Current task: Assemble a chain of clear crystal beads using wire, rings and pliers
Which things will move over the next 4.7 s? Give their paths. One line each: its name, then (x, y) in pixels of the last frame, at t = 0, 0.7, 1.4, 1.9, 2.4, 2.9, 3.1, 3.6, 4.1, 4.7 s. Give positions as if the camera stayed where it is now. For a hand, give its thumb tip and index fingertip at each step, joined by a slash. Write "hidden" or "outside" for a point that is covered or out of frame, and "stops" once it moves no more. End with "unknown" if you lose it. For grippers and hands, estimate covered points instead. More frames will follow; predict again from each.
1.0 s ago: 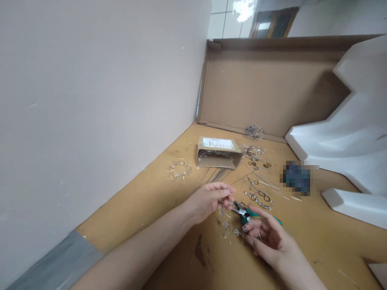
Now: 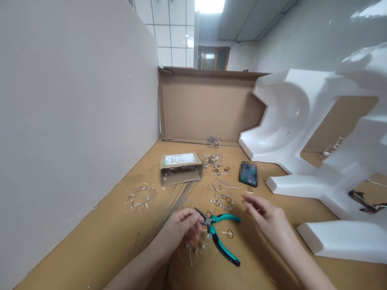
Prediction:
teal-handled needle-nose pliers: (216, 229) (216, 229) (216, 229) (216, 229) (216, 229) (216, 229) (216, 229) (217, 226) (240, 214) (238, 214)
wire chain of clear crystal beads: (197, 244) (194, 244) (201, 252) (197, 251) (195, 253) (196, 253) (196, 248) (194, 249) (190, 251) (190, 254)
small curved silver tube: hidden hidden (212, 216) (204, 216) (204, 217) (204, 221) (198, 225) (201, 218) (192, 232) (193, 233)
left hand: (203, 213)/(203, 221) (202, 212)/(200, 220) (201, 221)/(206, 216) (200, 218)/(200, 224) (204, 219)/(200, 221) (205, 219)/(202, 221) (201, 215)/(199, 218) (198, 211)/(196, 214) (196, 214)/(193, 216) (196, 220)/(194, 221)

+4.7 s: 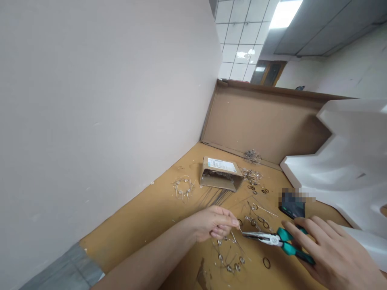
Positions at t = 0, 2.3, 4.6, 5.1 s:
teal-handled needle-nose pliers: (284, 242) (277, 245) (290, 263) (309, 261)
left hand: (240, 227)/(236, 227) (241, 226)/(227, 229) (236, 207)/(229, 219) (246, 251)/(239, 252)
right hand: (308, 243)/(283, 227) (305, 247)/(276, 231) (290, 268)/(291, 261) (246, 239)/(243, 247)

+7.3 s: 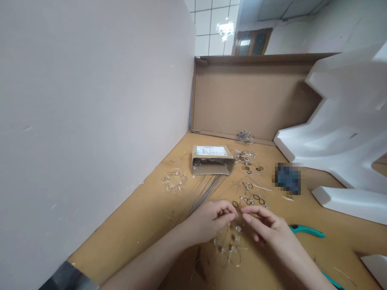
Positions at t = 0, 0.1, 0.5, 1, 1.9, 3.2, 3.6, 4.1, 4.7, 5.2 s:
wire chain of clear crystal beads: (229, 240) (229, 237) (230, 231) (241, 226) (239, 227) (238, 229) (238, 232) (237, 238) (239, 245) (238, 247)
left hand: (234, 217)/(237, 220) (232, 212)/(236, 217) (230, 203)/(229, 206) (230, 206)/(232, 208) (230, 206)/(234, 213) (231, 206)/(235, 212) (232, 214)/(233, 216) (231, 219)/(233, 218) (231, 221)/(229, 223) (231, 224)/(230, 226)
right hand: (243, 214)/(239, 215) (243, 216)/(239, 211) (239, 226)/(238, 226) (250, 209)/(242, 215) (248, 216)/(241, 217) (252, 208)/(243, 214) (243, 221)/(242, 219) (242, 225)/(242, 224) (240, 226)/(238, 225) (242, 227)/(237, 225)

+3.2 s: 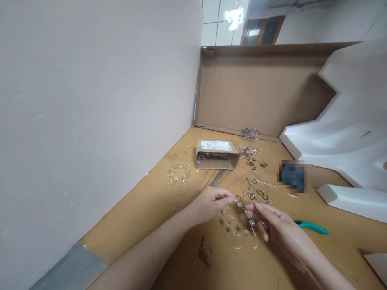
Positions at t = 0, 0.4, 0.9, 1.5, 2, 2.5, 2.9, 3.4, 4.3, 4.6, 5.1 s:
wire chain of clear crystal beads: (241, 222) (240, 224) (239, 230) (241, 236) (240, 238) (242, 238) (240, 232) (239, 231) (243, 237) stops
left hand: (235, 200)/(238, 205) (235, 207)/(236, 209) (234, 212)/(236, 211) (233, 214)/(232, 216) (234, 216)/(233, 219) (236, 220)/(234, 221) (238, 211)/(234, 215) (235, 212)/(230, 214) (239, 217)/(234, 222) stops
right hand: (256, 202)/(246, 208) (246, 214)/(244, 212) (245, 218)/(244, 217) (243, 218)/(241, 218) (245, 220)/(239, 218) (248, 221)/(242, 226) (248, 217)/(241, 217) (245, 217)/(242, 217) (245, 220)/(247, 223) (244, 219)/(245, 215) (245, 225)/(243, 218)

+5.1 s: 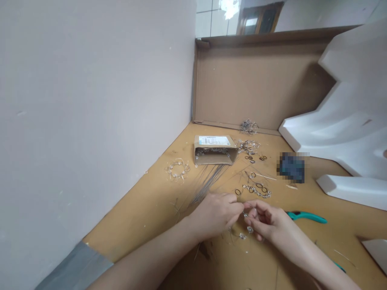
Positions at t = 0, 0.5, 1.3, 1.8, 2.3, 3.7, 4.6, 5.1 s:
wire chain of clear crystal beads: (243, 228) (243, 234) (244, 231) (241, 228) (240, 228) (234, 218) (228, 214) (229, 218)
left hand: (239, 211)/(235, 215) (241, 216)/(237, 218) (238, 206)/(236, 209) (233, 208)/(234, 213) (231, 211)/(232, 217) (236, 188)/(235, 195) (231, 183)/(225, 186) (237, 190)/(232, 193)
right hand: (244, 218)/(242, 211) (246, 218)/(241, 222) (248, 218)/(242, 216) (251, 215)/(243, 215) (247, 214)/(242, 213) (242, 211)/(237, 210) (313, 239)/(290, 213) unknown

